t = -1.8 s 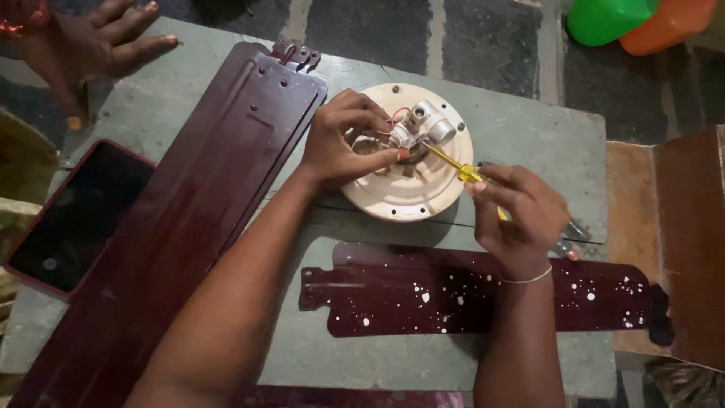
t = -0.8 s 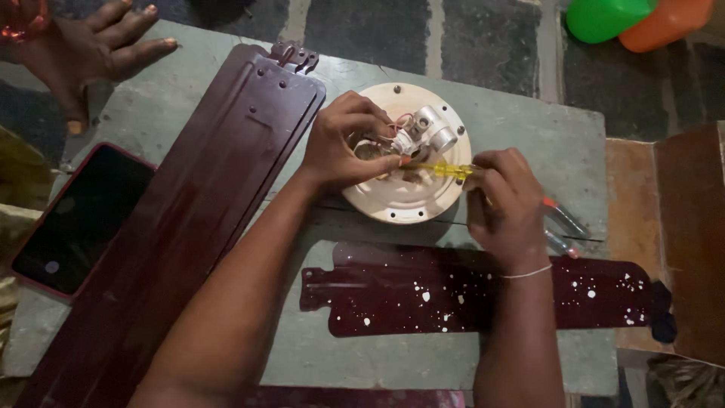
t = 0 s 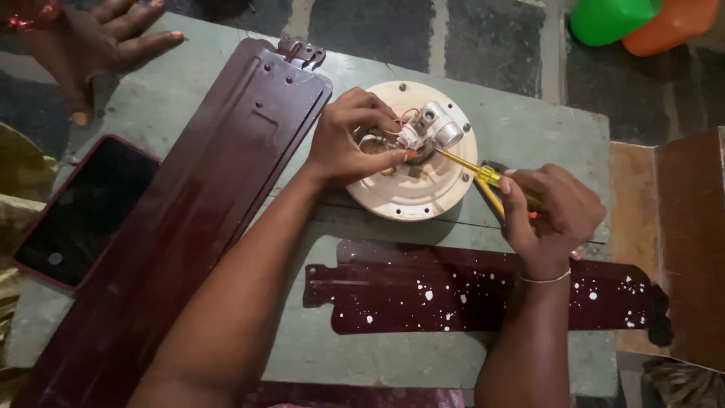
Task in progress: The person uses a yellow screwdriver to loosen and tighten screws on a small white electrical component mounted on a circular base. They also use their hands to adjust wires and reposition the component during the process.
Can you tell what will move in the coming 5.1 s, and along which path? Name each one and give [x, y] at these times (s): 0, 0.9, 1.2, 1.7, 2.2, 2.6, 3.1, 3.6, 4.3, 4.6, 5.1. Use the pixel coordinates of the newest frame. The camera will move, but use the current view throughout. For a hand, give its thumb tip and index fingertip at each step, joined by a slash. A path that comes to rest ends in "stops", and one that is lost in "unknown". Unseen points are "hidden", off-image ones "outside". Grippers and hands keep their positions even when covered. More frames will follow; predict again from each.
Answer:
yellow screwdriver: [485, 175] [477, 174] [475, 175] [474, 176] [473, 180] [474, 185] [475, 181] stops
right hand: [505, 173]/[513, 175] [492, 170]/[502, 175] [487, 172]/[499, 180] [484, 172]/[504, 182] [479, 190]/[497, 188] [477, 196]/[495, 196] [479, 196]/[503, 191] [478, 204]/[494, 195] [496, 191]/[502, 186] [491, 195]/[500, 192] [489, 195]/[504, 184]

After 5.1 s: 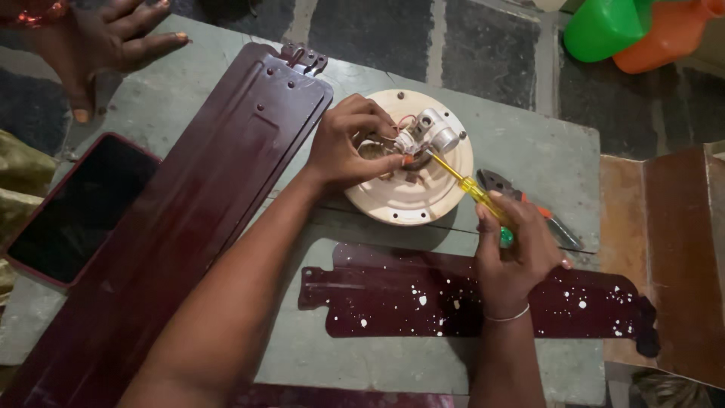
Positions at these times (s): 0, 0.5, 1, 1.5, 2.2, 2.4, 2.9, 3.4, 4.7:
right hand: [482, 204]/[497, 194] [483, 202]/[499, 195] [486, 203]/[490, 202] [476, 208]/[478, 197] [491, 202]/[496, 191] [481, 205]/[499, 187] [483, 204]/[491, 195] [496, 203]/[505, 196] [478, 206]/[492, 194]

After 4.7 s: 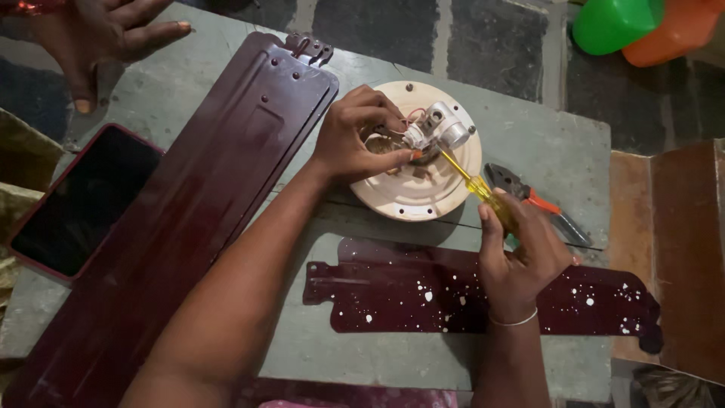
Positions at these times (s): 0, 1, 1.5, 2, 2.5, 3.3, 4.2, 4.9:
right hand: [487, 202]/[502, 190] [495, 202]/[502, 197] [493, 201]/[500, 193] [492, 198]/[497, 191] [489, 201]/[499, 187] [483, 202]/[489, 186] [484, 208]/[484, 182] [487, 191]/[500, 179]

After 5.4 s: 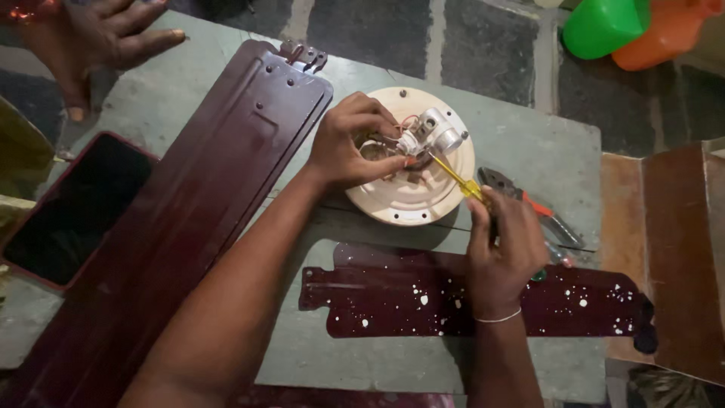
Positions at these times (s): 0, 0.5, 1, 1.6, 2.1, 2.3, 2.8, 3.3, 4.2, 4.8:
yellow screwdriver: [470, 189] [468, 191] [469, 190] [470, 191] [469, 189] [470, 188] [472, 189] [536, 182] [470, 194] [472, 194]
right hand: [474, 195]/[485, 194] [477, 200]/[477, 195] [476, 196]/[482, 189] [477, 201]/[482, 188] [477, 205]/[481, 186] [478, 208]/[479, 185] [482, 205]/[491, 188] [546, 194]/[550, 181] [483, 202]/[484, 204] [484, 202]/[485, 205]

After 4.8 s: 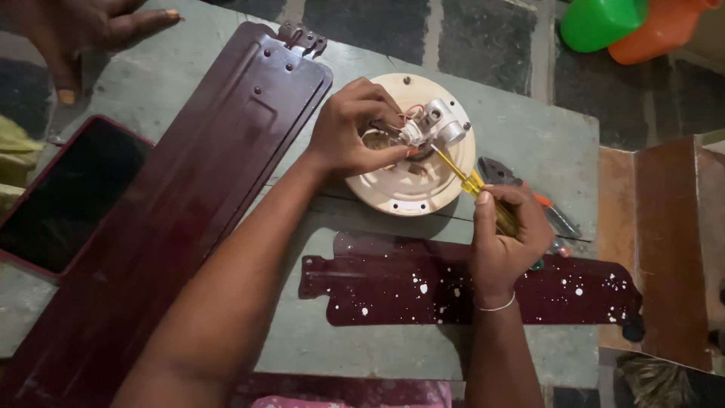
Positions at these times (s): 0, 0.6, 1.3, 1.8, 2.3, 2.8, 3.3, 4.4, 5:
right hand: [485, 192]/[485, 196] [486, 190]/[488, 188] [480, 189]/[477, 188] [483, 188]/[481, 187] [483, 190]/[481, 189] [477, 187]/[475, 177] [474, 188]/[471, 172] [475, 191]/[467, 174] [474, 206]/[464, 174]

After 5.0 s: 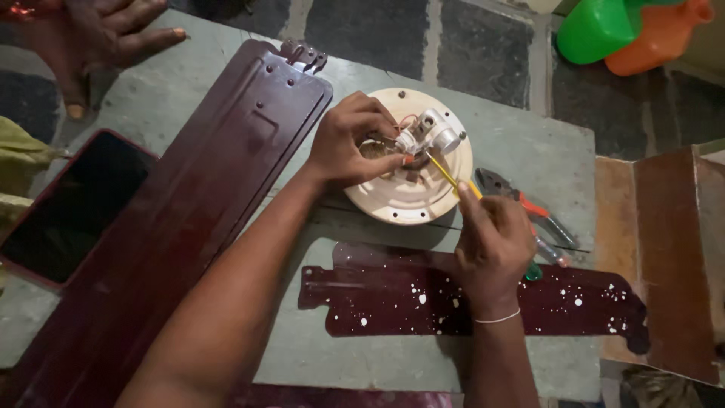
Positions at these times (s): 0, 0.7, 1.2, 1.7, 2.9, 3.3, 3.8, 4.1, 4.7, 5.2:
yellow screwdriver: [461, 190] [467, 189] [468, 190] [462, 194] [462, 192] [462, 191] [438, 199] [449, 196] [456, 201] [451, 202]
right hand: [472, 214]/[462, 184] [475, 210]/[461, 189] [472, 201]/[482, 195] [464, 201]/[476, 198] [459, 206]/[466, 179] [460, 200]/[470, 178] [457, 221]/[436, 193] [448, 208]/[458, 192] [454, 213]/[468, 198] [449, 213]/[462, 198]

